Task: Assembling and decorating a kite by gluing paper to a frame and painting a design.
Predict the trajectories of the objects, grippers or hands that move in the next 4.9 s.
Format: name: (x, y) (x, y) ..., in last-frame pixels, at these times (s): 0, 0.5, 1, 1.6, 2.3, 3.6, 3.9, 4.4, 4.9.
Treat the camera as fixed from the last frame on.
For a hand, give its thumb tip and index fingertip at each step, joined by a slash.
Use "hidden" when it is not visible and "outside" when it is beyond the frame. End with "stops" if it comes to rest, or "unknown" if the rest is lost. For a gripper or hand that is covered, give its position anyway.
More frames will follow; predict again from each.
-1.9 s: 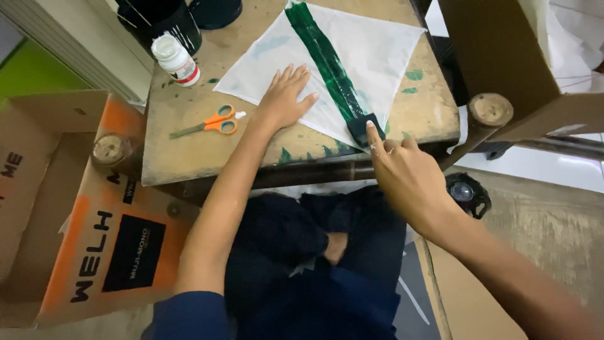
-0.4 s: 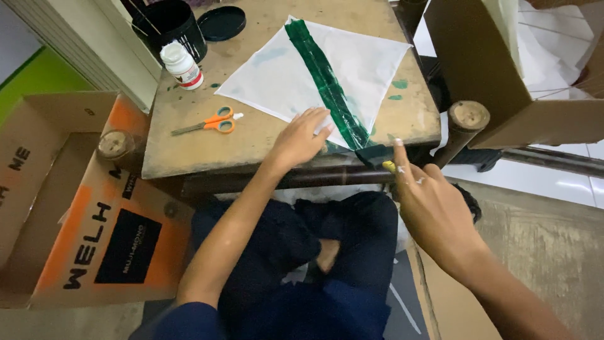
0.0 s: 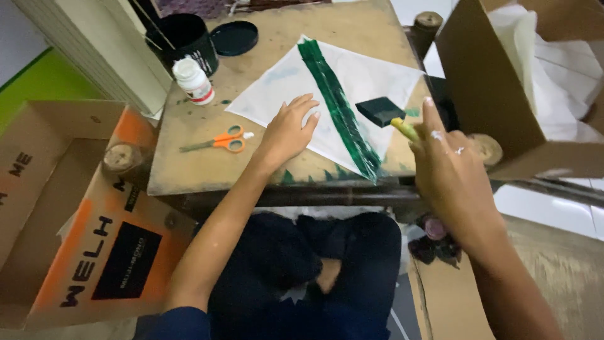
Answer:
white kite with green stripe: (332, 99) (332, 99) (332, 99) (332, 99) (329, 101) outside outside (2, 175) hidden
foam brush with yellow handle: (393, 119) (288, 11) (249, 25) (233, 34) stops
left hand: (314, 116)/(316, 106) (249, 22)/(247, 14) (211, 2)/(208, 2) (254, 42)/(252, 38) (268, 79)/(253, 70) outside outside outside (6, 78)/(9, 69)
right hand: (414, 145)/(430, 99) (305, 30)/outside (260, 25)/(255, 4) (296, 24)/outside (360, 85)/(366, 61) outside outside (30, 125)/(37, 108) (49, 80)/(51, 52)

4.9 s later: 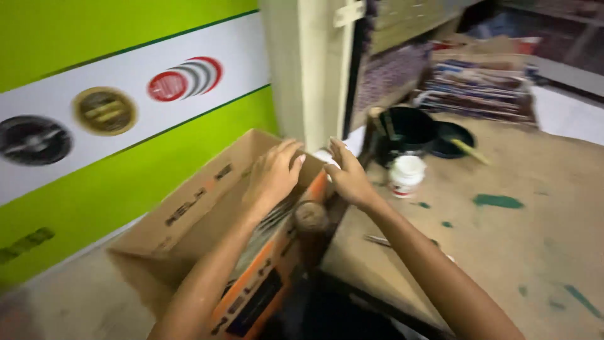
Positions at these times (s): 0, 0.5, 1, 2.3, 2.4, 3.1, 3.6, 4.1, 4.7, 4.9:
left hand: (301, 158)/(301, 146) (500, 177)/(498, 163) outside outside outside outside outside outside outside outside
right hand: (327, 167)/(333, 140) (537, 199)/(556, 163) outside outside outside outside outside outside outside outside

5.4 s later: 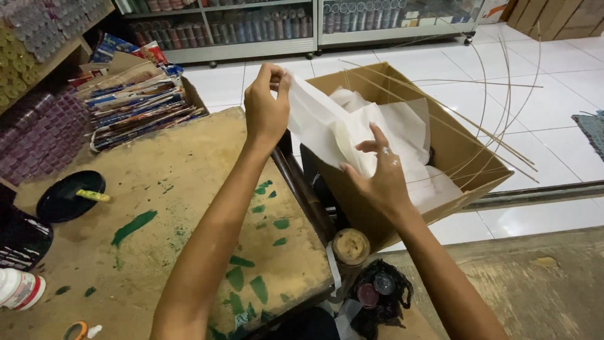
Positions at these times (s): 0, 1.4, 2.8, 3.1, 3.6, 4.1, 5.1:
plain white paper sheet: (319, 123) (273, 115) (114, 175) (79, 185) (60, 142) (32, 125) (182, 221)
left hand: (289, 76)/(286, 79) (147, 54)/(141, 51) outside outside outside outside outside/(64, 335)
right hand: (344, 166)/(374, 122) (392, 135)/(410, 100) (202, 75)/(189, 41) (163, 102)/(141, 67) (161, 74)/(150, 39) (172, 82)/(150, 45) (292, 269)/(269, 240)

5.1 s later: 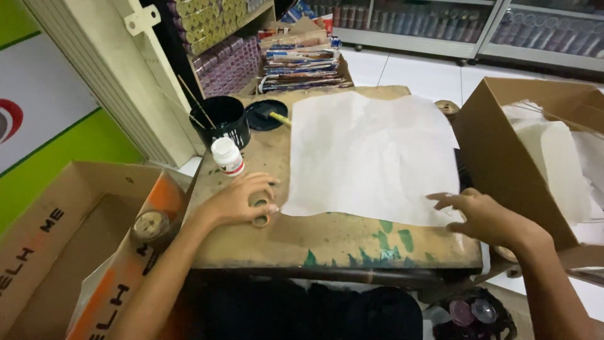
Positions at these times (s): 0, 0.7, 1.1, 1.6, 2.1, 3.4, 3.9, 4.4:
plain white paper sheet: (373, 156) (369, 162) (366, 166) (353, 176) (347, 172) (341, 169) (343, 163) (343, 163)
left hand: (273, 209)/(269, 203) (332, 193)/(316, 165) (315, 190)/(304, 159) (299, 189)/(291, 157) (303, 192)/(293, 164) (296, 192)/(283, 160) (313, 177)/(303, 146) (459, 168)/(455, 131)
right hand: (451, 231)/(431, 200) (379, 202)/(379, 170) (364, 212)/(365, 179) (360, 198)/(361, 169) (352, 192)/(356, 164) (353, 186)/(354, 161) (368, 174)/(372, 148) (541, 175)/(567, 142)

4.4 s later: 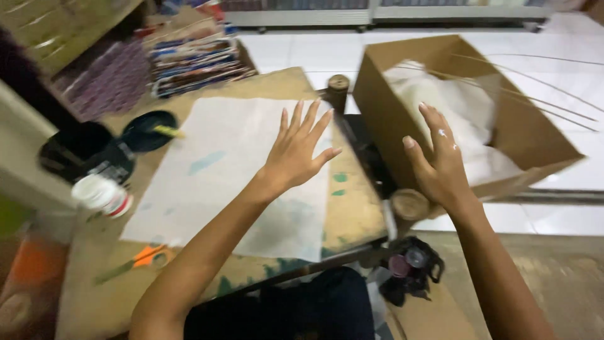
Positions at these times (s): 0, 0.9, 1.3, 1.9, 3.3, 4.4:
bamboo kite frame: hidden (553, 99) (546, 96) (537, 101) (204, 64) (212, 147)
left hand: (339, 150)/(329, 111) (500, 129)/(509, 102) (489, 113)/(507, 94) (469, 104)/(489, 94) (205, 39)/(223, 42) (164, 174)/(169, 157)
right hand: (407, 142)/(420, 104) (542, 142)/(552, 115) (552, 118)/(564, 89) (563, 114)/(576, 85) (248, 130)/(244, 85) (245, 187)/(232, 153)

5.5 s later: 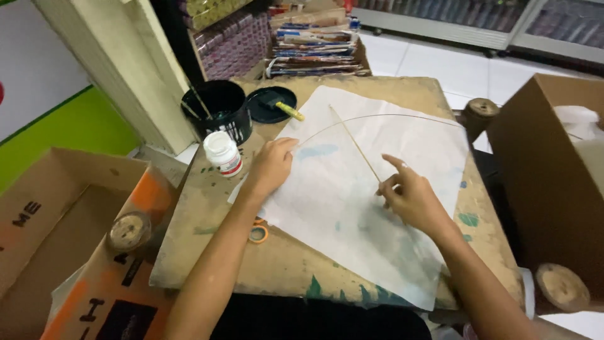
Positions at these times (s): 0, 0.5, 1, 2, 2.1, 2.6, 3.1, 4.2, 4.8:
bamboo kite frame: (359, 151) (430, 99) (444, 76) (352, 155) (355, 156) (355, 161) (351, 153) stops
left hand: (286, 152)/(300, 143) (310, 89)/(309, 80) (326, 51)/(324, 46) (296, 142)/(301, 140) (295, 142)/(302, 142) (294, 141)/(295, 127) (311, 174)/(308, 150) (314, 173)/(306, 153) (317, 179)/(309, 157)
right hand: (387, 189)/(384, 155) (457, 153)/(470, 111) (474, 148)/(501, 111) (347, 290)/(332, 256) (365, 241)/(356, 229) (367, 190)/(362, 167) (364, 185)/(354, 159) (352, 188)/(351, 163) (353, 184)/(351, 162)

